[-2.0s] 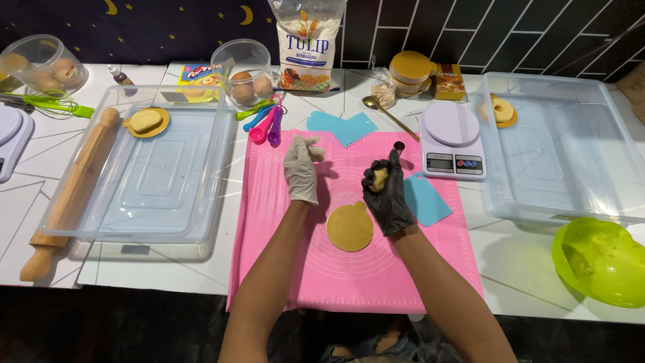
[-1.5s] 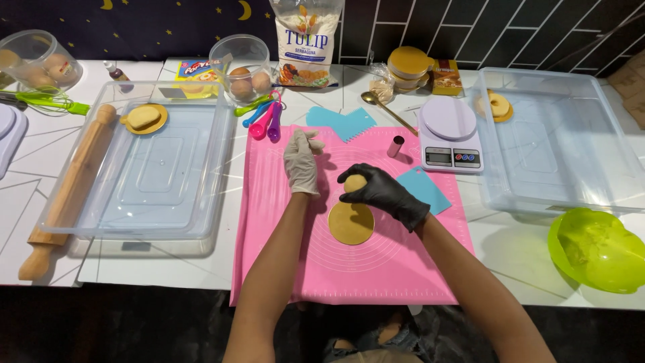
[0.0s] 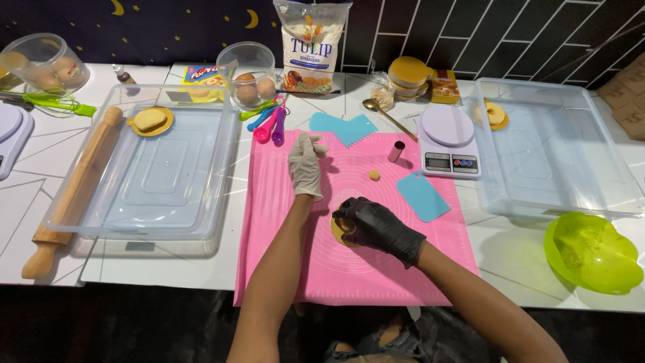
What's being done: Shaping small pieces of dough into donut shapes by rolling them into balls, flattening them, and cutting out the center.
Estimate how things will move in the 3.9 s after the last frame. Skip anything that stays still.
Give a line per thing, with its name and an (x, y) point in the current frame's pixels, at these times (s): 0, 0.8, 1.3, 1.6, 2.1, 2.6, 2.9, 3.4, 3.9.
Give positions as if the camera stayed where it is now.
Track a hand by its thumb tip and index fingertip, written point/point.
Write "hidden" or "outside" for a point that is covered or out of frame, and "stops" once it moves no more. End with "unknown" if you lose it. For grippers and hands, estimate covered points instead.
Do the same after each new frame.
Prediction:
right hand: (344, 240)/(337, 218) (347, 238)/(344, 224) (352, 266)/(349, 217) (349, 272)/(348, 226) (347, 254)/(349, 212) (343, 262)/(348, 220) (347, 266)/(352, 224) (345, 258)/(352, 219) (330, 244)/(337, 205)

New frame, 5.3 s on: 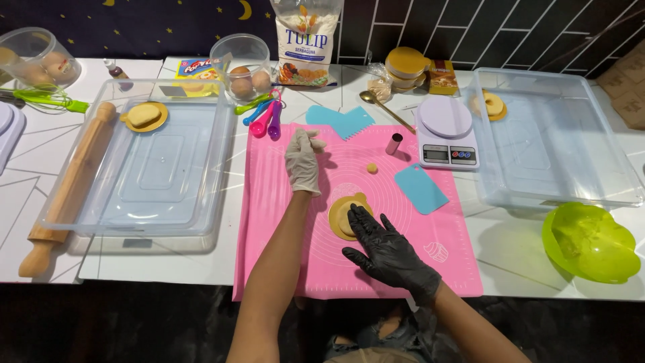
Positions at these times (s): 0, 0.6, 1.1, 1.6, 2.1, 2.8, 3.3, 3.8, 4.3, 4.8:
left hand: (301, 130)/(319, 131) (301, 131)/(318, 130) (301, 131)/(319, 131) (301, 130)/(320, 131) (299, 131)/(318, 130) (301, 131)/(318, 131) (302, 131)/(319, 131) (302, 131)/(319, 132) (330, 137)/(335, 141) (295, 173)/(306, 170)
right hand: (346, 253)/(348, 216) (340, 239)/(346, 205) (334, 235)/(342, 202) (331, 247)/(339, 208) (338, 257)/(345, 219) (348, 256)/(352, 219) (349, 246)/(354, 211) (342, 240)/(350, 206) (337, 249)/(343, 211) (337, 255)/(344, 218)

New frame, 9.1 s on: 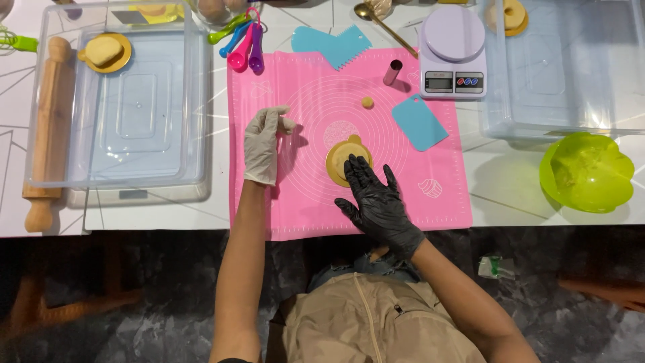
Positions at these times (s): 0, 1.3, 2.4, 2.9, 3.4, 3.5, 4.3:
right hand: (337, 203)/(345, 167) (335, 181)/(340, 148) (342, 206)/(348, 170) (334, 197)/(335, 169) (341, 171)/(335, 151) (345, 167)/(338, 147) (360, 168)/(354, 146)

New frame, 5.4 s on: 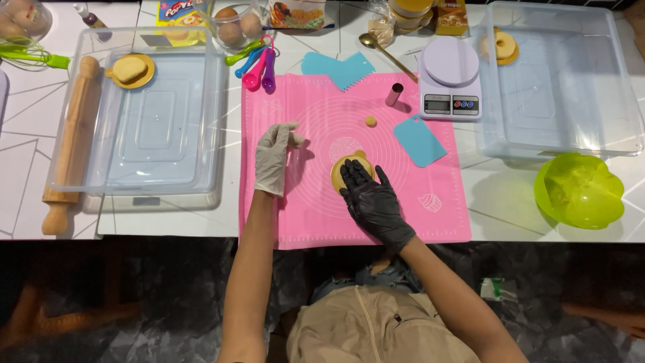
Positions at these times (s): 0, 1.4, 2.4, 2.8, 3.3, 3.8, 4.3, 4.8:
right hand: (342, 191)/(339, 169) (345, 208)/(341, 185) (347, 187)/(342, 166) (350, 195)/(345, 172) (342, 203)/(339, 179) (341, 185)/(337, 161) (341, 201)/(343, 175) (339, 203)/(343, 171)

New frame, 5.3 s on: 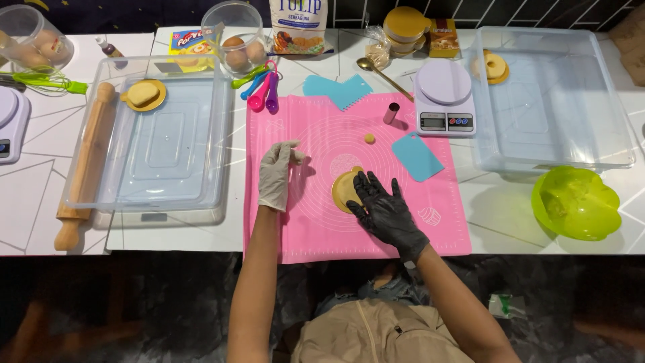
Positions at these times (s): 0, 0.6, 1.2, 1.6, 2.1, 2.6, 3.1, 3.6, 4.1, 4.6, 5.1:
small metal tube cutter: (391, 113) (391, 113) (391, 113) (391, 113) (391, 113) (391, 113) (392, 115) (389, 129) (360, 184) (358, 186) (355, 187)
left hand: (288, 145)/(297, 142) (289, 144)/(298, 141) (290, 145)/(299, 141) (291, 145)/(300, 142) (292, 145)/(301, 142) (292, 145)/(301, 142) (313, 165)/(320, 150) (342, 209)/(337, 164) (341, 210)/(343, 170) stops
right hand: (351, 207)/(356, 178) (330, 207)/(340, 175) (342, 218)/(351, 186) (338, 215)/(350, 181) (327, 216)/(338, 181) (338, 227)/(345, 193) (387, 138)/(391, 104) (388, 128)/(389, 120) (355, 190)/(353, 177) (354, 189)/(357, 184) (356, 190)/(361, 194)

